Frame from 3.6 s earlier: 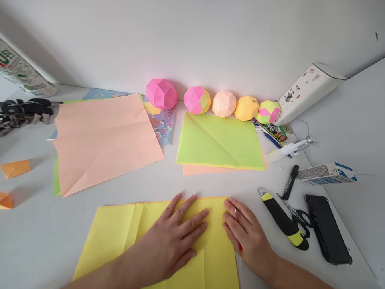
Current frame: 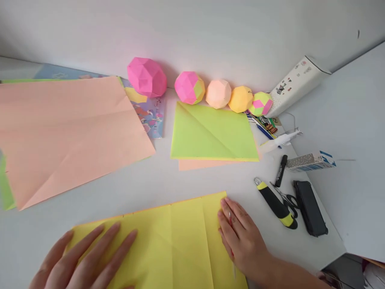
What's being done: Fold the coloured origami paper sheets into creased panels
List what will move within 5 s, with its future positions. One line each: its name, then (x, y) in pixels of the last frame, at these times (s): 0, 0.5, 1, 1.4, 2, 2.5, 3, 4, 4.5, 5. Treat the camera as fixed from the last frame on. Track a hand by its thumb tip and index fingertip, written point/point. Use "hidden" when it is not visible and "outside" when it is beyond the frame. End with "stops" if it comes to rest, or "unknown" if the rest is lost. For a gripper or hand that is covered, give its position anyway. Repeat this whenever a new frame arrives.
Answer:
yellow creased paper sheet: (156, 261) (161, 253) (160, 262) (164, 268) (162, 271) (166, 266) (162, 276) (164, 269) (162, 261) (159, 261)
thin red pen refill: (232, 245) (232, 244) (232, 242) (232, 237) (231, 237) (230, 236) (231, 240) (232, 240) (228, 197) (226, 200)
right hand: (222, 226)/(218, 214) (224, 227)/(218, 215) (224, 224)/(219, 214) (223, 224)/(217, 212) (221, 228)/(215, 212) (220, 228)/(215, 213) (220, 226)/(217, 213) (225, 223)/(218, 215) (206, 191)/(208, 198) (205, 196)/(215, 200)

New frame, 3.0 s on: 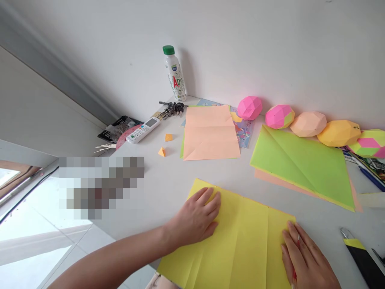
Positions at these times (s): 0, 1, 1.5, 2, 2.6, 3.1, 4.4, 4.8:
yellow creased paper sheet: (229, 245) (230, 242) (227, 237) (227, 235) (226, 237) (226, 238) (229, 243) (229, 242)
thin red pen refill: (295, 267) (297, 269) (303, 222) (298, 225) (298, 225) (298, 225) (268, 208) (271, 213)
left hand: (217, 222)/(219, 205) (254, 247)/(270, 233) (250, 251)/(268, 233) (250, 249)/(268, 231) (249, 251)/(267, 233) (250, 250)/(267, 232) (250, 246)/(267, 226) (253, 245)/(266, 226)
right hand: (284, 247)/(283, 232) (290, 248)/(284, 235) (279, 204)/(278, 212) (274, 210)/(284, 219) (274, 211)/(284, 219) (273, 210)/(282, 219) (247, 197)/(254, 204) (248, 200)/(255, 207)

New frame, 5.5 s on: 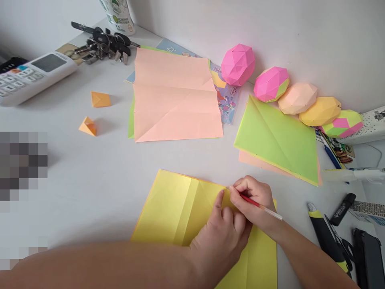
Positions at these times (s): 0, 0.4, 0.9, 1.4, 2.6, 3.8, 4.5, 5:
yellow creased paper sheet: (206, 238) (206, 238) (206, 238) (206, 238) (204, 240) (207, 243) outside (198, 254)
thin red pen refill: (256, 204) (256, 204) (256, 204) (256, 203) (316, 220) (269, 195) (284, 235) outside
left hand: (232, 238)/(250, 211) (234, 235)/(249, 211) (233, 235)/(248, 211) (235, 233)/(248, 211) (223, 230)/(248, 217) outside/(213, 288) outside (156, 185)/(169, 163)
right hand: (231, 190)/(238, 197) (231, 189)/(240, 198) (232, 189)/(240, 198) (231, 189)/(240, 198) (297, 205)/(286, 196) (257, 195)/(257, 187) (267, 239)/(266, 225) outside

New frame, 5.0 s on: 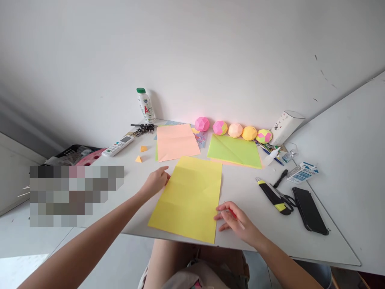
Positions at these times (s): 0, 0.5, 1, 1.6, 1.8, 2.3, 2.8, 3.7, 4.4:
yellow creased paper sheet: (190, 197) (190, 212) (208, 194) (207, 197) (208, 195) (208, 192) (207, 187) stops
thin red pen refill: (234, 217) (249, 197) (225, 173) (224, 179) stops
left hand: (168, 173)/(173, 167) (191, 180)/(197, 172) (200, 163)/(202, 162) (180, 183)/(185, 174) (179, 188)/(191, 180) (192, 197)/(198, 181) (192, 195)/(197, 180) (193, 195)/(194, 180) (191, 197)/(193, 180)
right hand: (224, 209)/(221, 212) (236, 192)/(233, 193) (219, 172)/(215, 168) (219, 175)/(215, 172) stops

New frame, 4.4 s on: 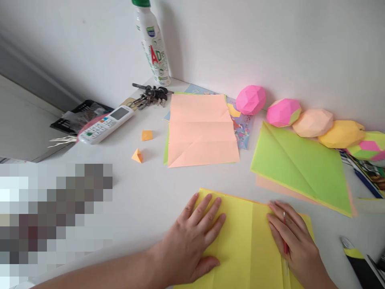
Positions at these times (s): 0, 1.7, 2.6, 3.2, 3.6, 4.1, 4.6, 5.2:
yellow creased paper sheet: (247, 249) (248, 253) (243, 266) (238, 268) (242, 269) stops
thin red pen refill: (286, 245) (298, 267) outside outside outside outside outside outside
right hand: (272, 226)/(266, 218) (279, 257)/(278, 233) outside/(282, 285) outside/(276, 288) outside/(276, 288) outside/(277, 288) outside outside

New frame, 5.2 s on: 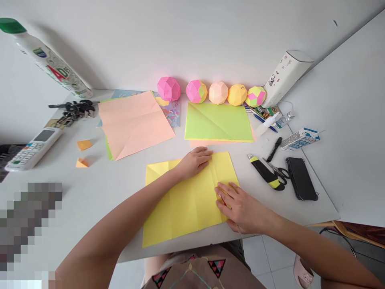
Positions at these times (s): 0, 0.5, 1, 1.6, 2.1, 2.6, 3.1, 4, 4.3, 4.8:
yellow creased paper sheet: (191, 194) (191, 194) (191, 194) (194, 195) (195, 191) (194, 179) (191, 178) (189, 186) (194, 185) (188, 179)
thin red pen refill: (229, 209) (229, 209) (229, 209) (219, 182) (217, 176) (217, 174) (219, 173) (223, 173) (223, 171) (186, 173)
left hand: (208, 161)/(213, 160) (208, 161)/(213, 160) (208, 162)/(213, 160) (208, 161)/(213, 161) (176, 180)/(180, 168) (181, 192)/(180, 170) (180, 191)/(179, 169) (183, 191)/(181, 172) (182, 193)/(181, 172) (182, 190)/(180, 168)
right hand: (227, 217)/(218, 203) (227, 218)/(218, 203) (227, 217)/(218, 203) (217, 174)/(212, 173) (217, 168)/(210, 170) (214, 171)/(208, 166) unknown

